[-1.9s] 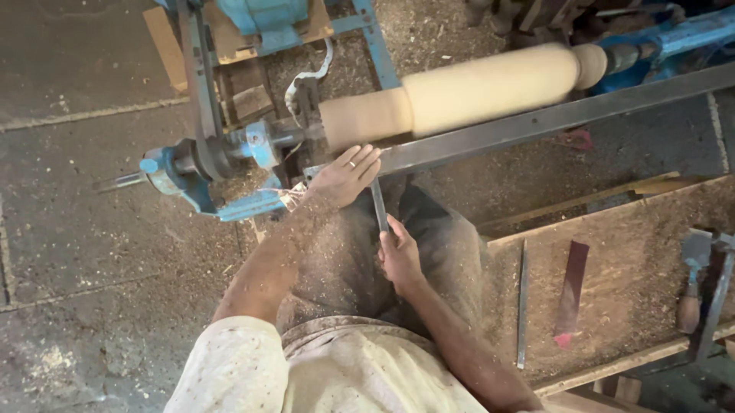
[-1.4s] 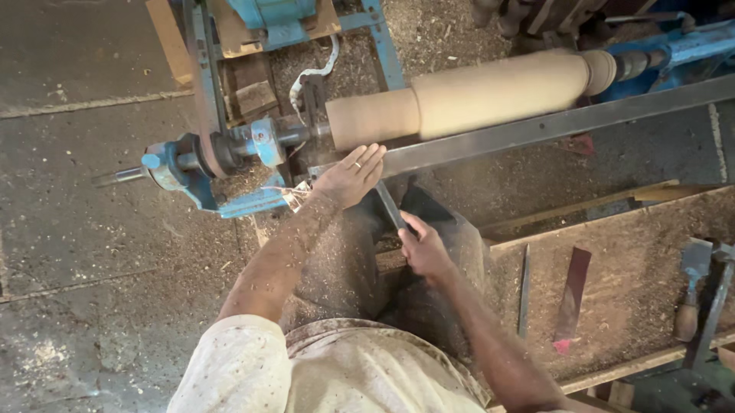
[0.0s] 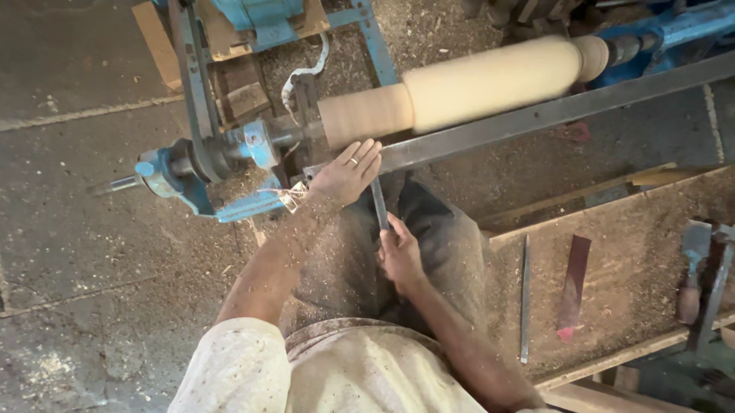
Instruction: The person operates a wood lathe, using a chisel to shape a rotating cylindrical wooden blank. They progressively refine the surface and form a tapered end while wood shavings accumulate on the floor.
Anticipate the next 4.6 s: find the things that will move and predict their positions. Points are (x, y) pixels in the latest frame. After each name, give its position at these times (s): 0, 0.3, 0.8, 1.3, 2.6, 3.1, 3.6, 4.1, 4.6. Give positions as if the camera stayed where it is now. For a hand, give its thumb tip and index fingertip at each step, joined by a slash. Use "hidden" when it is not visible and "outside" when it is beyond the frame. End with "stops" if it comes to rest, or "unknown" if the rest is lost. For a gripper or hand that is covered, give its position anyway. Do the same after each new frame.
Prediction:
long flat steel turning chisel: (380, 209) (387, 206) (393, 207) (384, 213) (384, 218) (378, 225) (389, 223) (396, 221) (390, 229)
left hand: (376, 175)/(387, 146) (376, 174)/(383, 146) (381, 175)/(391, 145) (386, 176)/(400, 146) (374, 187)/(383, 159) (380, 192)/(389, 162) (379, 191)/(387, 164) (382, 194)/(389, 165) (393, 204)/(394, 169)
right hand: (380, 229)/(382, 212) (391, 226)/(389, 210) (397, 226)/(394, 210) (379, 231)/(385, 210) (388, 236)/(387, 218) (374, 244)/(379, 225) (393, 243)/(390, 224) (406, 237)/(400, 220) (395, 247)/(392, 229)

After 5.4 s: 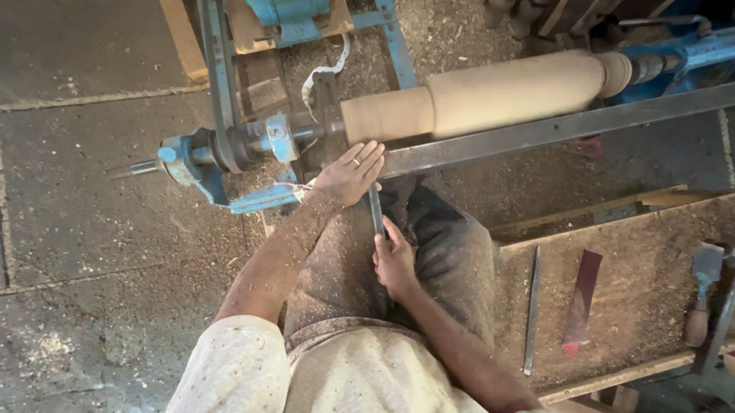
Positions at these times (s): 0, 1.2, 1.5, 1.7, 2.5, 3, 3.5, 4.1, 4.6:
long flat steel turning chisel: (377, 213) (434, 222) (353, 242) (403, 221) (400, 201) (403, 199) (403, 199) (412, 204) (422, 197)
left hand: (389, 184)/(391, 147) (328, 208)/(316, 180) (270, 239)/(240, 216) (326, 216)/(327, 186) (391, 173)/(400, 147) (390, 172)/(399, 145) (391, 171)/(399, 144) (401, 173)/(418, 146) (416, 168)/(427, 140)
right hand: (374, 233)/(377, 215) (420, 243)/(428, 221) (370, 260)/(371, 234) (395, 245)/(397, 223) (403, 231)/(405, 207) (408, 227)/(408, 204) (408, 226)/(407, 203) (411, 228)/(413, 204) (423, 225)/(423, 203)

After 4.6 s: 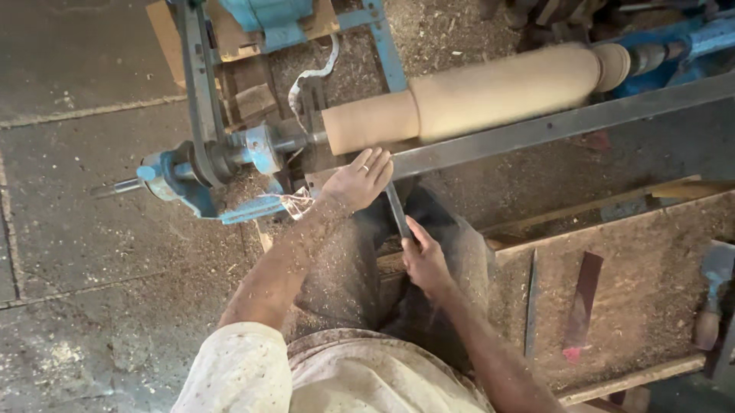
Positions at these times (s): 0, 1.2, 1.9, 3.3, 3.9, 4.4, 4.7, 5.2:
long flat steel turning chisel: (397, 211) (409, 200) (417, 205) (437, 206) (447, 196) (466, 224) (357, 278) (425, 225)
left hand: (388, 184)/(397, 155) (389, 176)/(390, 148) (405, 175)/(414, 148) (429, 175)/(439, 153) (427, 168)/(431, 146) (374, 201)/(379, 187) (334, 257)/(324, 230) (444, 244)/(444, 246)
right hand: (401, 239)/(402, 215) (424, 225)/(420, 203) (423, 235)/(421, 213) (441, 233)/(441, 211) (459, 220)/(451, 198) (452, 243)/(462, 219) (373, 289)/(364, 265) (436, 277)/(445, 255)

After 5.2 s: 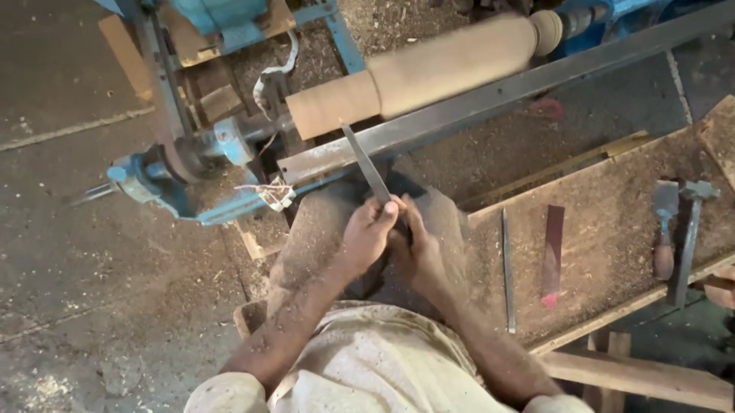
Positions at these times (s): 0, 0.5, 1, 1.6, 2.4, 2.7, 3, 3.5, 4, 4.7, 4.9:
long flat steel turning chisel: (378, 187) (403, 180) (404, 165) (406, 166) (401, 167) (407, 165) stops
left hand: (397, 203)/(400, 206) (388, 153)/(410, 132) (390, 135)/(403, 116) (393, 132)/(404, 112) (398, 133)/(409, 114) (397, 131)/(408, 114) (395, 130)/(406, 114) (402, 129)/(410, 110) (402, 125)/(412, 110) (402, 124)/(412, 106) (403, 130)/(414, 109)
right hand: (394, 234)/(400, 213) (410, 215)/(405, 220) (414, 200)/(412, 181) (413, 195)/(412, 177) (402, 201)/(404, 180) (413, 199)/(413, 179) (419, 193)/(417, 171) (409, 195)/(410, 173) (404, 194)/(404, 171) (420, 194)/(418, 174) (415, 197)/(413, 177)

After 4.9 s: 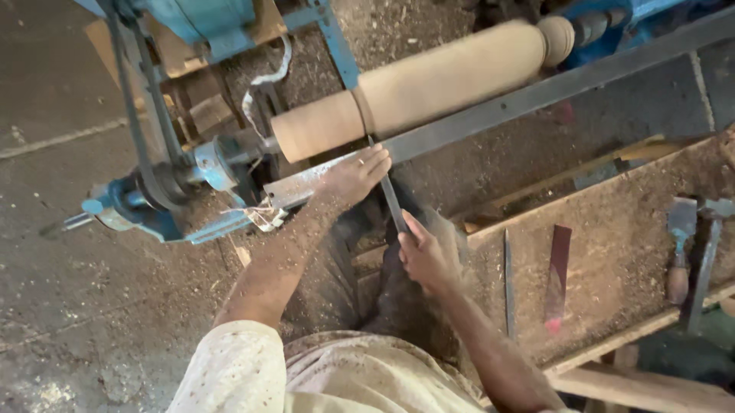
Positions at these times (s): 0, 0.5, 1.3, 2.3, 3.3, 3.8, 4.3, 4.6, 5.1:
long flat steel turning chisel: (393, 203) (398, 201) (399, 200) (396, 205) (399, 202) (407, 202) (408, 211) (396, 213) (404, 206)
right hand: (400, 236)/(400, 212) (406, 229)/(405, 206) (411, 228)/(408, 208) (407, 232)/(403, 211) (407, 228)/(405, 207) (416, 227)/(413, 206) (411, 226)/(410, 205) (395, 235)/(398, 210) (408, 234)/(407, 210)

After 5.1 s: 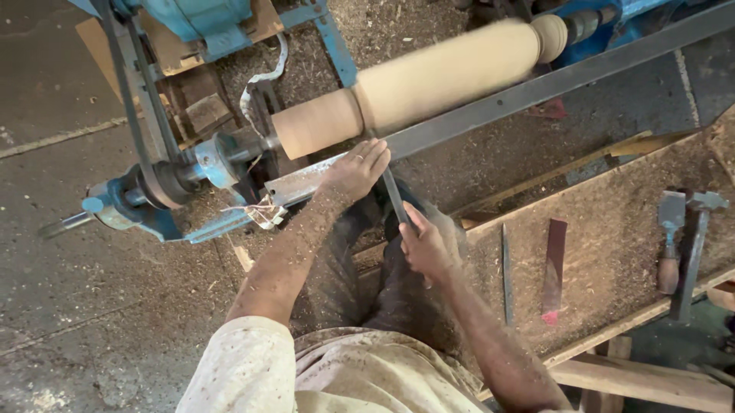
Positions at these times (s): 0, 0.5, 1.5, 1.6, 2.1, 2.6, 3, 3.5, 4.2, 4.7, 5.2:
long flat steel turning chisel: (395, 198) (407, 200) (404, 204) (404, 204) (404, 205) (407, 208) (407, 203) (394, 211) (411, 207) stops
right hand: (399, 226)/(399, 203) (411, 220)/(410, 196) (408, 222)/(409, 198) (407, 221)/(407, 198) (407, 220)/(403, 196) (418, 228)/(415, 204) (417, 224)/(412, 204) (399, 231)/(395, 211) (420, 225)/(414, 206) stops

